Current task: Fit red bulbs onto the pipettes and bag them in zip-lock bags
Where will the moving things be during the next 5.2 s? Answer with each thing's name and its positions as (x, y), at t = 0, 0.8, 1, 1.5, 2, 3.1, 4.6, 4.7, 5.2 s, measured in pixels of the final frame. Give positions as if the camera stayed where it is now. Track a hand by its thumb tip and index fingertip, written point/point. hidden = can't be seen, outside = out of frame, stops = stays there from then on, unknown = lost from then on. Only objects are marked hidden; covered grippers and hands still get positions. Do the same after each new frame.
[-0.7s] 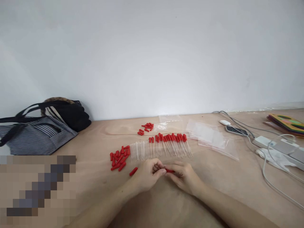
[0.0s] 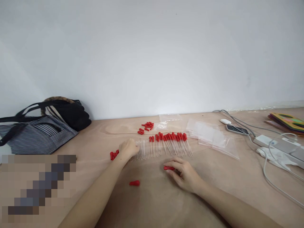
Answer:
red rubber bulb: (169, 168) (170, 166) (170, 166) (171, 166) (172, 163) (173, 165) (172, 165) (172, 166) (169, 168)
red rubber bulb: (135, 183) (120, 151) (124, 148) hidden hidden hidden hidden hidden hidden
clear glass pipette: hidden hidden hidden hidden (148, 143) (163, 164) (162, 165) (162, 165) (163, 167)
left hand: (138, 146)/(135, 150) (126, 150)/(123, 152) (131, 148)/(128, 149) (149, 145)/(143, 149) (149, 142)/(147, 148) (158, 165)/(166, 166) (155, 164)/(163, 167) (154, 164)/(163, 167) (159, 168)/(164, 170)
right hand: (170, 171)/(163, 169) (171, 170)/(165, 168) (171, 169)/(165, 167) (171, 169)/(165, 167) (171, 166)/(166, 162) (170, 167)/(166, 165) (169, 170)/(166, 165) (169, 169)/(166, 167) (168, 169)/(166, 170)

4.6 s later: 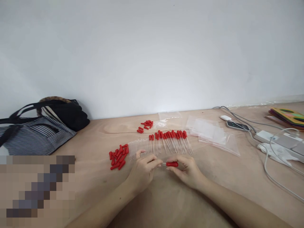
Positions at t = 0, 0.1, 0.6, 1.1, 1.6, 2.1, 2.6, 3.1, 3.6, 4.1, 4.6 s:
red rubber bulb: (172, 164) (172, 165) (169, 167) (177, 152) (155, 139) (155, 135) stops
clear glass pipette: (161, 165) (162, 165) (163, 167) (164, 164) (151, 156) (155, 148) (157, 149) (155, 147) stops
red rubber bulb: hidden hidden hidden hidden hidden hidden hidden hidden (119, 149) (168, 166) (171, 161)
left hand: (154, 163)/(163, 166) (154, 163)/(163, 166) (159, 167)/(165, 169) (159, 161)/(162, 163) (154, 150)/(154, 153) (154, 143)/(155, 142) (155, 143)/(155, 143) (135, 142)/(135, 143) (127, 149)/(126, 147) (163, 158)/(160, 157) (148, 156)/(147, 137)
right hand: (169, 169)/(166, 163) (169, 168)/(166, 166) (168, 168)/(167, 169) (175, 156)/(171, 157) (175, 158)/(170, 149) (177, 157)/(173, 150) (177, 157)/(173, 150) (178, 157)/(173, 151) (176, 159)/(171, 154) (168, 169)/(163, 166) (171, 165)/(166, 161)

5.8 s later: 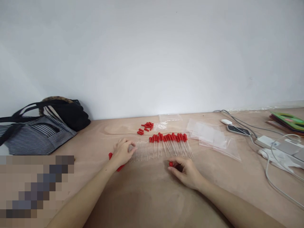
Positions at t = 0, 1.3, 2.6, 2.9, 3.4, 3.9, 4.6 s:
red rubber bulb: (171, 164) (171, 164) (171, 169) (172, 170) stops
clear glass pipette: hidden (130, 152) (163, 167) (163, 170) (164, 169) (163, 170) (164, 172)
left hand: (135, 147)/(134, 146) (132, 151)/(130, 143) (157, 169)/(166, 167) (157, 172)/(166, 168) (158, 172)/(168, 168) (156, 172)/(166, 171) (161, 173)/(163, 179)
right hand: (171, 169)/(167, 165) (171, 169)/(167, 165) (168, 172)/(166, 172) (168, 174)/(166, 174) (169, 172)/(164, 169) (165, 172)/(162, 170) (168, 175)/(166, 175)

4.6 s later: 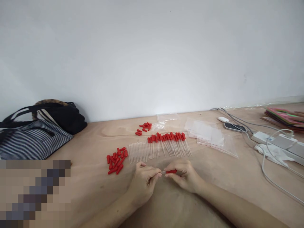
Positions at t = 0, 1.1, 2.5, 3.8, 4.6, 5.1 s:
red rubber bulb: (171, 172) (167, 159) (187, 138) stops
clear glass pipette: (162, 173) (161, 180) (191, 148) stops
red rubber bulb: hidden hidden (113, 149) (164, 168) (165, 166) (168, 161)
clear glass pipette: hidden hidden hidden (129, 154) (142, 158) (154, 162)
left hand: (160, 173)/(162, 180) (166, 169)/(167, 184) (121, 148)/(118, 151) (131, 142)/(123, 147) unknown
right hand: (167, 176)/(164, 175) (165, 173)/(164, 173) (189, 143)/(192, 148) (163, 176)/(164, 173) (165, 173)/(164, 170) (167, 165)/(166, 162)

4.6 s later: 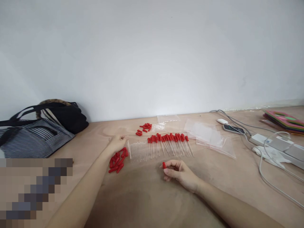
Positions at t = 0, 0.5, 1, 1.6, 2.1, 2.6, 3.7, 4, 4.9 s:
red rubber bulb: (164, 165) (166, 161) (166, 166) (167, 170) (167, 169) (160, 155) (185, 137) stops
clear glass pipette: (141, 157) (153, 161) (158, 168) (160, 171) (159, 171) (154, 168) (189, 149) stops
right hand: (164, 172)/(163, 169) (166, 165)/(165, 162) (164, 171)/(163, 169) (163, 175)/(161, 173) (163, 175)/(159, 174) (163, 171)/(164, 163) (190, 145)/(192, 152) stops

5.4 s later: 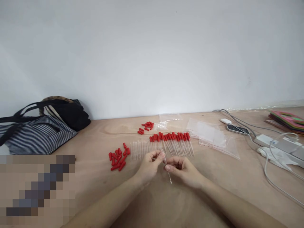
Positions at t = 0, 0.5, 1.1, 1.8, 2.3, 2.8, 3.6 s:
clear glass pipette: (167, 168) (173, 162) (170, 156) (164, 164) (165, 167) (165, 169) (166, 171)
red rubber bulb: (125, 146) (126, 146) (149, 157) (156, 164) (158, 168) (158, 170) (158, 172)
left hand: (166, 153)/(166, 159) (129, 141)/(122, 147) (151, 159)/(150, 159) (157, 167)/(159, 168) (160, 170)/(160, 172) (161, 171)/(162, 174) (160, 174)/(164, 176)
right hand: (166, 167)/(163, 166) (169, 160)/(168, 160) (171, 160)/(168, 160) (169, 167)/(162, 164) (171, 169)/(162, 166) (174, 168)/(168, 170) (169, 172)/(166, 176)

